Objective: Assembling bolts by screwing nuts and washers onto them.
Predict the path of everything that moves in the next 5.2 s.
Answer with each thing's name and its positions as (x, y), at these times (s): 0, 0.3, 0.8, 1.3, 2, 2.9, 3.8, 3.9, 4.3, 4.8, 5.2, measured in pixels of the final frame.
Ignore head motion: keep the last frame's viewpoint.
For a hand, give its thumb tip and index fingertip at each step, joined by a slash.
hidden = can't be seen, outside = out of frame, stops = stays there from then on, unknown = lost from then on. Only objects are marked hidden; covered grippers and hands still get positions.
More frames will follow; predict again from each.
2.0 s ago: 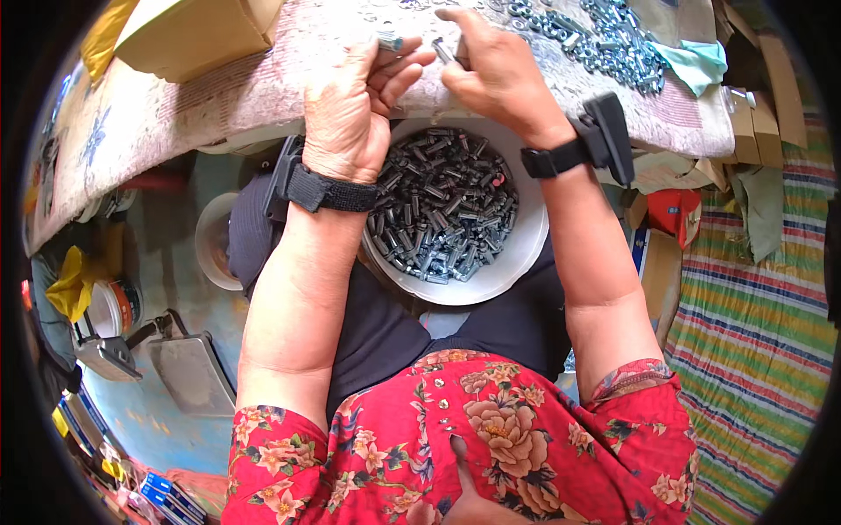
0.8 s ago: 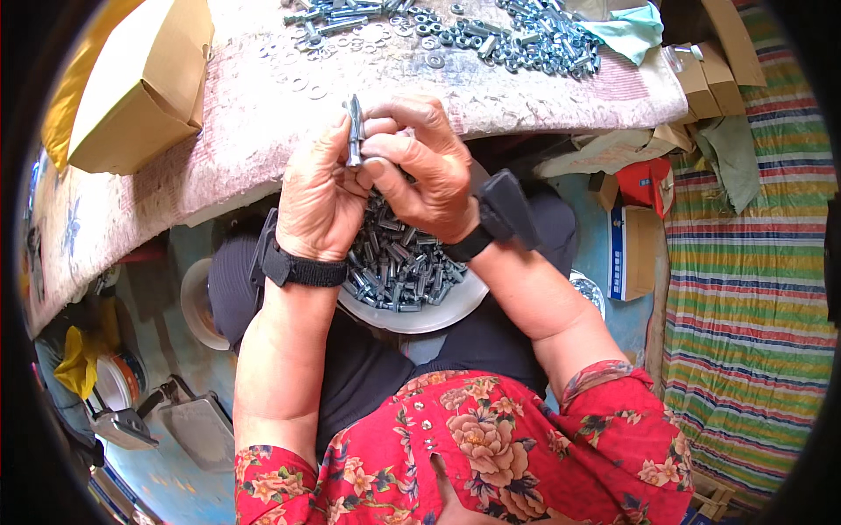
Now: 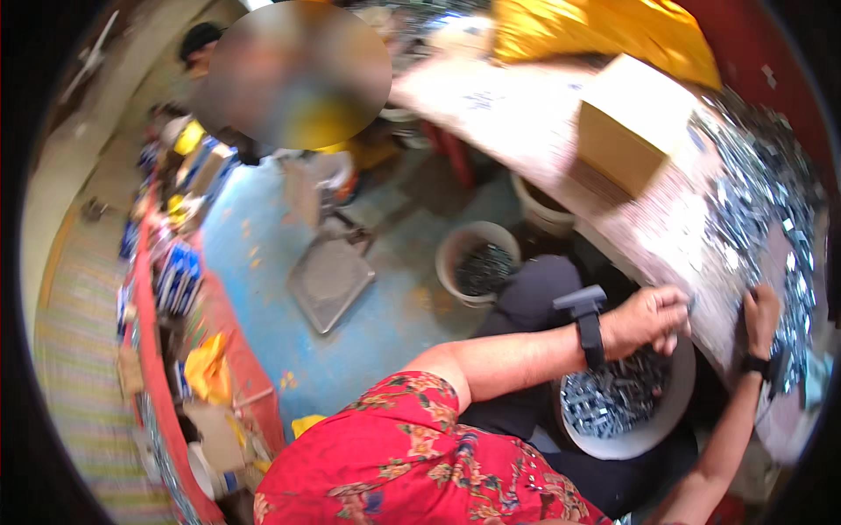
silver bolt: (690, 306) (613, 348) (617, 369) (617, 425) (592, 478) (607, 467) (704, 318) (702, 308) (698, 311) (704, 317) (707, 327)
metal sleeve: (642, 335) (610, 355) (615, 375) hidden hidden hidden (696, 325) (694, 316) (689, 318) (697, 323) (700, 347)
flat metal washer: hidden hidden (734, 295) (699, 362) (594, 478) hidden (706, 317) (704, 306) (699, 310) (705, 317) (704, 327)
hex nut: hidden hidden hidden hidden hidden hidden hidden hidden hidden (742, 301) (716, 325)
left hand: (687, 309)/(690, 311) (611, 337)/(619, 344) (610, 371)/(615, 371) (605, 426)/(611, 419) (579, 469)/(595, 463) (595, 473)/(610, 458) (702, 316)/(705, 325) (700, 307)/(705, 314) (695, 309)/(698, 315) (698, 319)/(704, 322) (698, 331)/(700, 332)
right hand: (749, 293)/(755, 296) (742, 276)/(747, 278) (733, 301)/(734, 291) (631, 433)/(635, 426) (591, 494)/(604, 490) (622, 470)/(618, 480) (755, 308)/(764, 317) (756, 297)/(764, 300) (759, 301)/(765, 290) (741, 313)/(741, 306) (716, 332)/(724, 320)

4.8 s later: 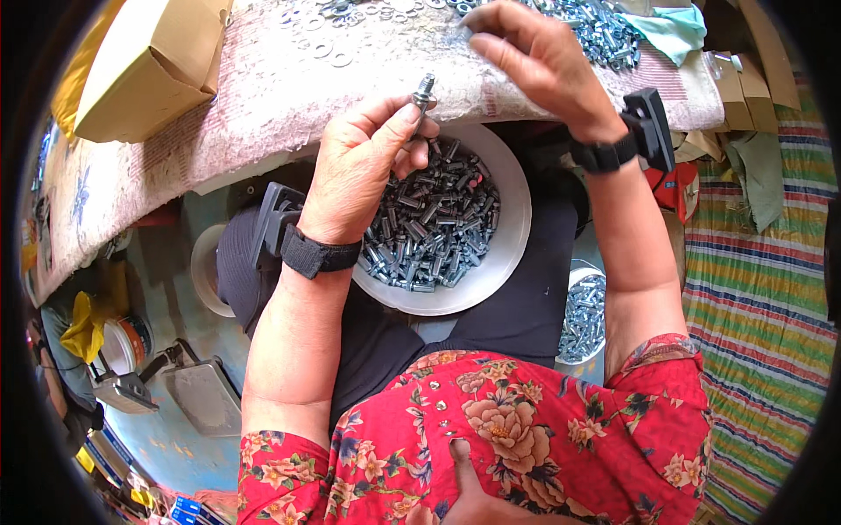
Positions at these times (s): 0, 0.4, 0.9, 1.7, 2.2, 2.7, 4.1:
silver bolt: (422, 100) (435, 108) (506, 171) (469, 204) hidden hidden hidden
metal sleeve: (418, 115) (451, 138) (497, 172) hidden hidden hidden hidden
flat metal washer: (423, 98) (434, 110) (505, 172) hidden hidden hidden hidden
hex nut: (464, 33) (445, 95) (521, 167) (472, 203) hidden hidden hidden
left hand: (412, 112)/(431, 103) (427, 124)/(437, 118) (485, 188)/(497, 175) (462, 214)/(462, 197) (459, 170)/(462, 140) (405, 122)/(418, 114) (437, 146)/(443, 130)
right hand: (475, 46)/(470, 38) (453, 103)/(452, 78) (614, 44)/(529, 29) (478, 198)/(489, 186) outside outside (493, 93)/(482, 65)

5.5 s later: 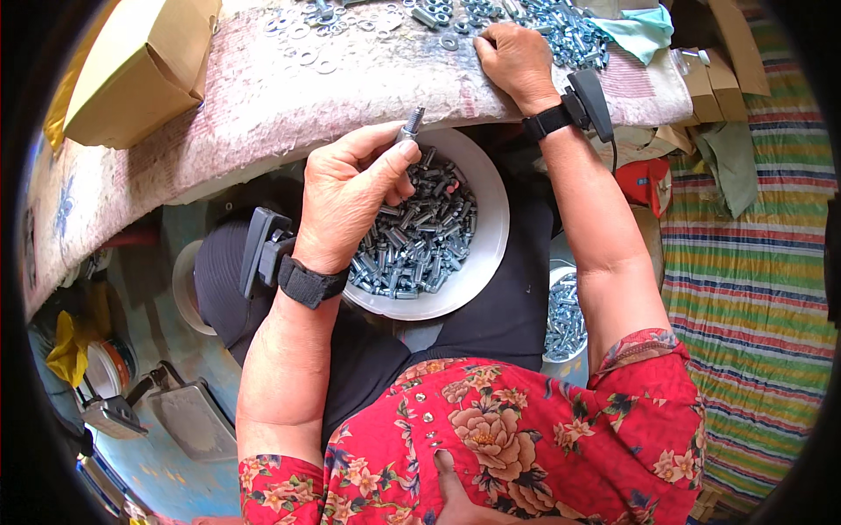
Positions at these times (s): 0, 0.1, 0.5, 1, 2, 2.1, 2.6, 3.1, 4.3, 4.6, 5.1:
silver bolt: (410, 129) (407, 128) (407, 126) (407, 98) (402, 104) (408, 107) (420, 137) (378, 107) hidden hidden hidden
metal sleeve: (405, 140) (402, 138) (402, 137) (406, 108) (398, 115) (404, 118) (391, 117) (375, 117) hidden hidden hidden
flat metal washer: (449, 43) (449, 43) (443, 47) (407, 78) (401, 107) (406, 110) (418, 138) (378, 107) hidden hidden hidden
hex nut: hidden hidden hidden hidden (448, 37) (442, 63) (425, 135) (382, 95) hidden hidden hidden
silver bolt: hidden hidden hidden hidden hidden hidden hidden hidden hidden (345, 128) (371, 123)
left hand: (407, 150)/(411, 132) (406, 149)/(409, 131) (405, 146)/(408, 132) (405, 120)/(414, 107) (395, 123)/(402, 117) (399, 128)/(405, 118) (412, 152)/(414, 136) (372, 130)/(382, 119) (355, 127)/(367, 113) (356, 133)/(370, 124) (377, 137)/(386, 127)
right hand: (474, 39)/(486, 40) (467, 37)/(477, 40) (439, 47)/(453, 43) (420, 81)/(426, 77) (450, 41)/(450, 31) (452, 77)/(435, 60) (435, 129)/(448, 121) (354, 389)/(307, 273) outside (379, 151)/(379, 137) (441, 25)/(434, 16)

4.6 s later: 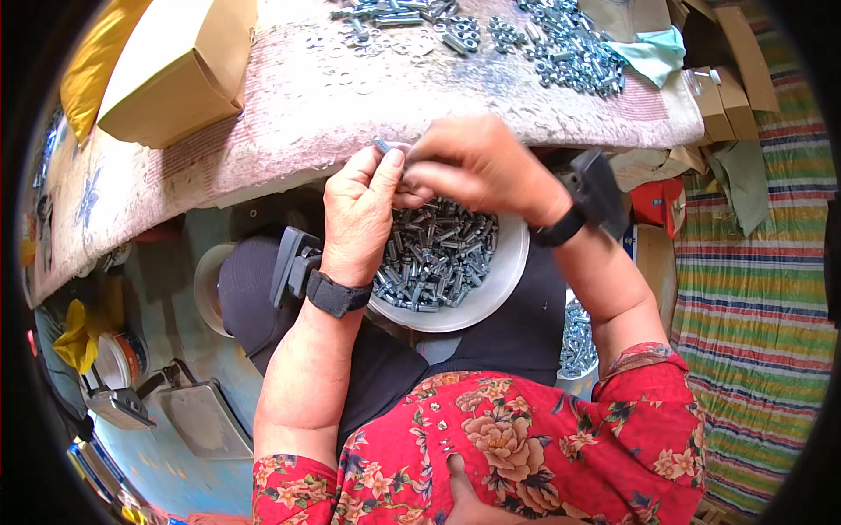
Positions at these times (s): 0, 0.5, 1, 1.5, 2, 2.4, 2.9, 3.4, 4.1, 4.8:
silver bolt: (386, 148) (410, 145) (404, 168) (310, 131) (322, 134) (341, 133) (427, 150) (417, 128) (423, 147) (450, 154)
metal sleeve: (455, 43) (461, 51) (409, 166) (305, 145) (317, 149) (335, 149) (427, 166) (423, 145) (425, 166) hidden
flat metal washer: hidden hidden hidden hidden (355, 78) (350, 66) (430, 128) (416, 127) (424, 144) (449, 158)
left hand: (397, 154)/(409, 146) (416, 159)/(424, 149) (420, 181)/(412, 146) (318, 152)/(326, 134) (328, 154)/(334, 137) (340, 149)/(354, 141) (422, 157)/(436, 149) (412, 141)/(427, 134) (415, 155)/(428, 149) (440, 170)/(447, 160)
right hand: (418, 172)/(418, 159) (476, 54)/(469, 44) (425, 161)/(419, 145) (332, 67)/(346, 60) (356, 85)/(368, 74) (353, 68)/(357, 62) (446, 135)/(438, 118) (493, 48)/(478, 23) (543, 91)/(539, 82) (494, 140)/(487, 100)

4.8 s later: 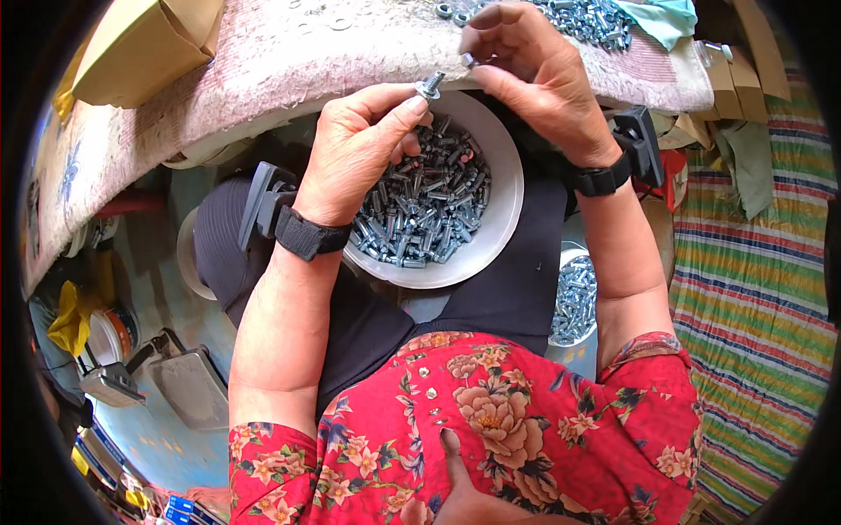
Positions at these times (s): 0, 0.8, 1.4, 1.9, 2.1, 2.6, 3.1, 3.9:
silver bolt: (430, 88) (485, 128) (419, 98) hidden hidden hidden hidden hidden
flat metal washer: (428, 92) (481, 129) (418, 100) hidden hidden hidden hidden hidden
hex nut: (468, 59) (499, 122) (426, 90) hidden hidden hidden hidden hidden
left hand: (418, 103)/(427, 95) (457, 148)/(461, 128) (410, 121)/(423, 110) (443, 180)/(437, 166) (398, 115)/(401, 108) (324, 80)/(340, 76) (332, 89)/(345, 82) (390, 112)/(406, 105)
right hand: (480, 72)/(471, 31) (513, 6)/outside (439, 108)/(432, 77) (473, 140)/(491, 152) (460, 39)/(466, 39) outside outside (592, 24)/(588, 17)

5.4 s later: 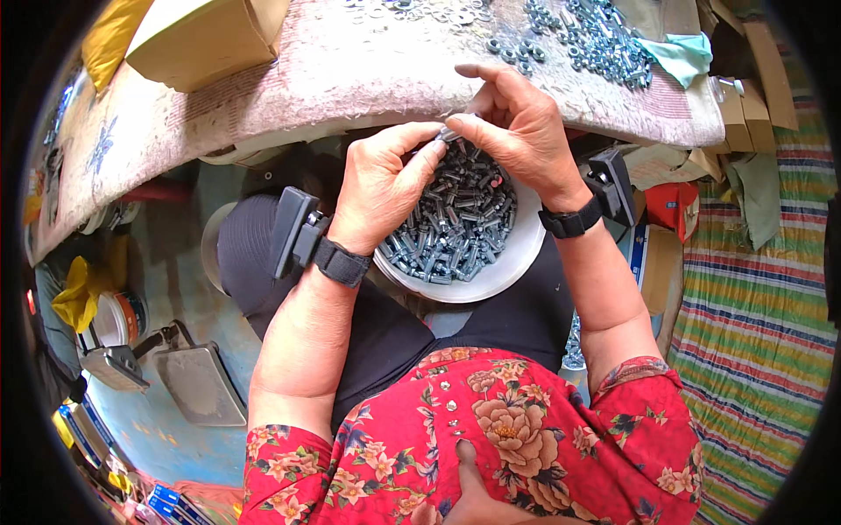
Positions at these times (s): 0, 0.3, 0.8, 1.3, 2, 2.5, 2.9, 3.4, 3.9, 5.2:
silver bolt: (442, 136) (403, 123) (363, 97) (352, 98) (439, 109) (504, 136) (494, 111) (490, 121) (499, 134) hidden
metal sleeve: (449, 133) (402, 127) (363, 111) (352, 111) (435, 117) hidden hidden hidden (489, 140) hidden
flat metal washer: hidden hidden hidden hidden (450, 87) (509, 137) (493, 113) (487, 123) (495, 136) hidden
hex nut: hidden hidden hidden hidden hidden (542, 69) (518, 64) (504, 115) (515, 129) hidden
left hand: (437, 152)/(440, 123) (401, 138)/(408, 120) (362, 116)/(373, 103) (348, 117)/(362, 106) (434, 125)/(443, 110) (497, 156)/(503, 133) (486, 121)/(495, 115) (482, 135)/(488, 129) (486, 152)/(490, 136) (454, 169)/(451, 143)
right hand: (453, 125)/(460, 78) (393, 98)/(396, 90) (391, 20)/(404, 21) (347, 24)/(372, 17) (459, 83)/(441, 85) (533, 131)/(508, 126) (505, 68)/(532, 68) (511, 127)/(501, 106) (509, 97)/(526, 125) outside

